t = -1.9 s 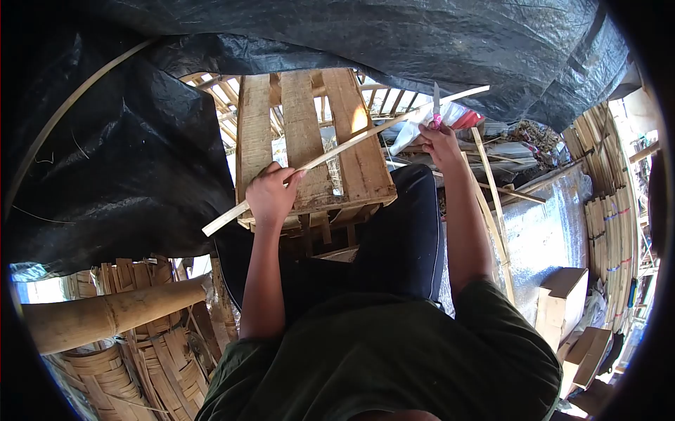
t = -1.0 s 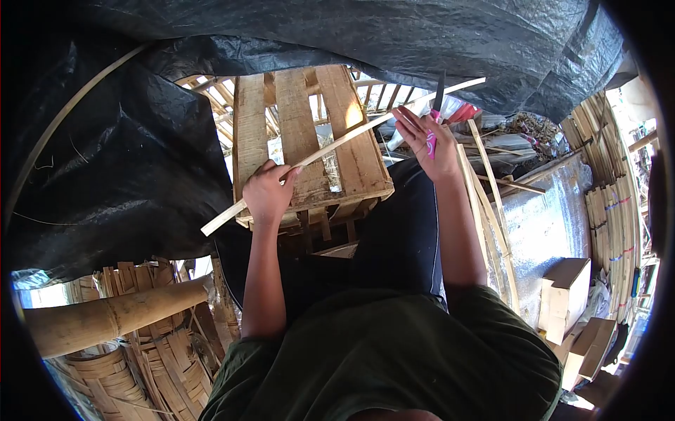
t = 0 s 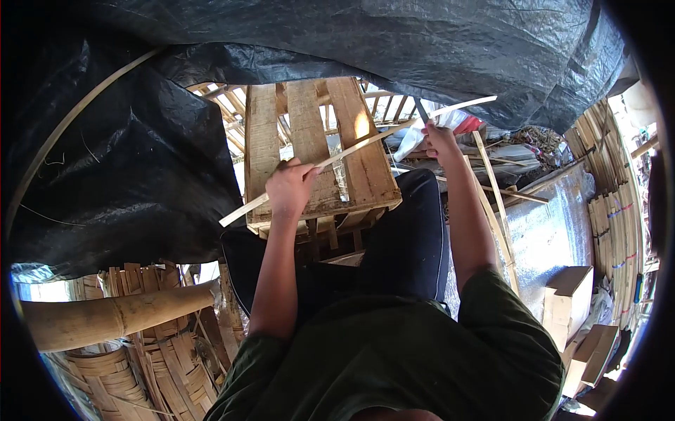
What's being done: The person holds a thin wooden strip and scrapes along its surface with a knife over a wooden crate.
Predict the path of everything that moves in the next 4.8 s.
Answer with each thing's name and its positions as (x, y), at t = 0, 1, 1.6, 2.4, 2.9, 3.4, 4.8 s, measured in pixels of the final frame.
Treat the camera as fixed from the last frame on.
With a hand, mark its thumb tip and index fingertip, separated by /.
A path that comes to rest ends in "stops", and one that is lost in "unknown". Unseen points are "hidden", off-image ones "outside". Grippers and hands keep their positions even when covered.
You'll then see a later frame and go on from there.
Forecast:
knife with pink handle: (426, 120) (432, 122) (404, 129) (434, 123) (402, 132) (391, 136) (445, 181)
right hand: (426, 121)/(422, 132) (422, 125)/(420, 140) (414, 129)/(413, 140) (412, 132)/(415, 142) (411, 135)/(412, 142) (406, 137)/(403, 149) (447, 180)/(434, 190)

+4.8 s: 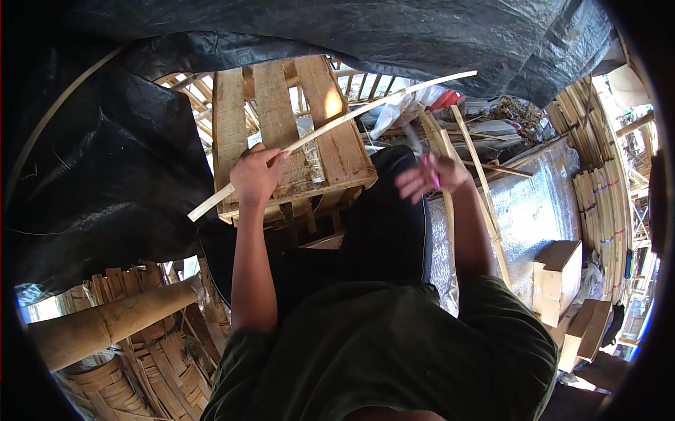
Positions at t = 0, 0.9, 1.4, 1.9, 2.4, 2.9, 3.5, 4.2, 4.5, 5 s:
knife with pink handle: (422, 155) (444, 144) (443, 162) (439, 150) (451, 186) (447, 171) (443, 164) (368, 113) (346, 121) (356, 108)
right hand: (425, 154)/(411, 166) (445, 150)/(434, 157) (439, 166)/(429, 171) (440, 148)/(431, 153) (455, 190)/(437, 200) (447, 173)/(433, 187) (444, 163)/(439, 175) (380, 105)/(388, 116) (362, 115)/(371, 124) (350, 119)/(365, 117)

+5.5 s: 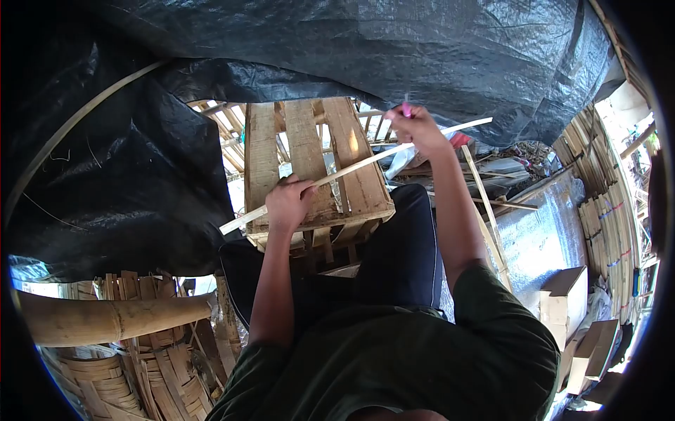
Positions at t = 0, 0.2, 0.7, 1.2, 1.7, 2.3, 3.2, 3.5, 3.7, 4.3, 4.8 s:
thin pale wooden strip: (364, 162) (366, 162) (366, 162) (378, 157) (396, 146) (397, 145) (394, 146) stops
knife with pink handle: (407, 106) (404, 88) (399, 143) (402, 140) (425, 128) (413, 140) (425, 138) (419, 142) (423, 138) (428, 141) (427, 140)
left hand: (315, 187)/(311, 184) (315, 188)/(311, 183) (315, 188)/(311, 185) (298, 187)/(289, 186) (331, 169)/(326, 169) (343, 167)/(335, 167) (343, 167)/(332, 166) stops
right hand: (388, 115)/(385, 120) (403, 94)/(403, 101) (396, 154)/(402, 146) (402, 148)/(407, 141) (425, 136)/(423, 139) (416, 141)/(416, 154) (416, 143)/(415, 154) (409, 149)/(414, 153) (415, 142)/(415, 152) (425, 144)/(421, 155) (410, 147)/(408, 157)

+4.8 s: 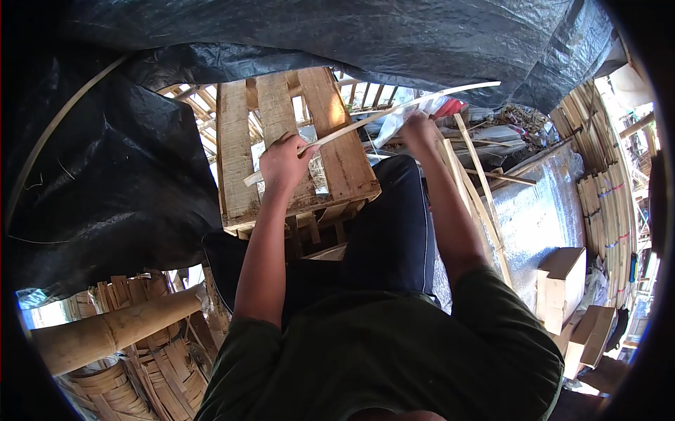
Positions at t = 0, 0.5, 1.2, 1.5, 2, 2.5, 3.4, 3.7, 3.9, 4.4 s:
knife with pink handle: (416, 109) (414, 110) (406, 108) (385, 113) (385, 116) (392, 116) (405, 113) (389, 121) (405, 112) (381, 122)

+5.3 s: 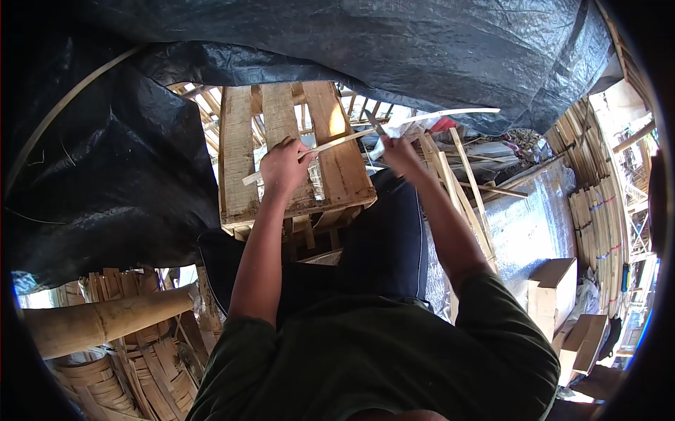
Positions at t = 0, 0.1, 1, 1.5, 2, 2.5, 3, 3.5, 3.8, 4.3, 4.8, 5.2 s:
thin pale wooden strip: (372, 131) (372, 130) (372, 130) (371, 131) (372, 131) (371, 131) (371, 132) (371, 130) (368, 131) (376, 132) (390, 127) (393, 125)
knife with pink handle: (381, 132) (406, 120) (403, 125) (376, 133) (379, 130) (401, 123) (373, 135) (361, 134) (396, 188) (406, 119) (424, 110) (415, 124)
right hand: (389, 132)/(388, 148) (399, 126)/(393, 142) (397, 127)/(393, 140) (382, 137)/(384, 137) (386, 131)/(383, 146) (385, 132)/(383, 147) (382, 130)/(386, 149) (370, 141)/(375, 158) (404, 178)/(396, 193) (392, 122)/(390, 127) (406, 118)/(407, 119) (418, 126)/(411, 137)

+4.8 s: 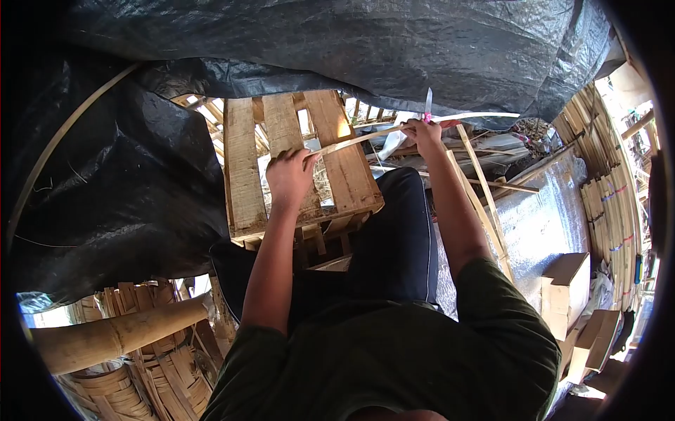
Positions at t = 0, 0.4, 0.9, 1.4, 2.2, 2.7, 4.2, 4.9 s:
knife with pink handle: (428, 109) (420, 124) (393, 137) (379, 153) (340, 166) (417, 99) (429, 124) (410, 130)
right hand: (410, 119)/(412, 119) (423, 126)/(417, 138) (404, 137)/(403, 151) (391, 150)/(394, 159) (343, 186)/(357, 180) (416, 105)/(412, 122) (425, 125)/(419, 139) (421, 131)/(414, 145)

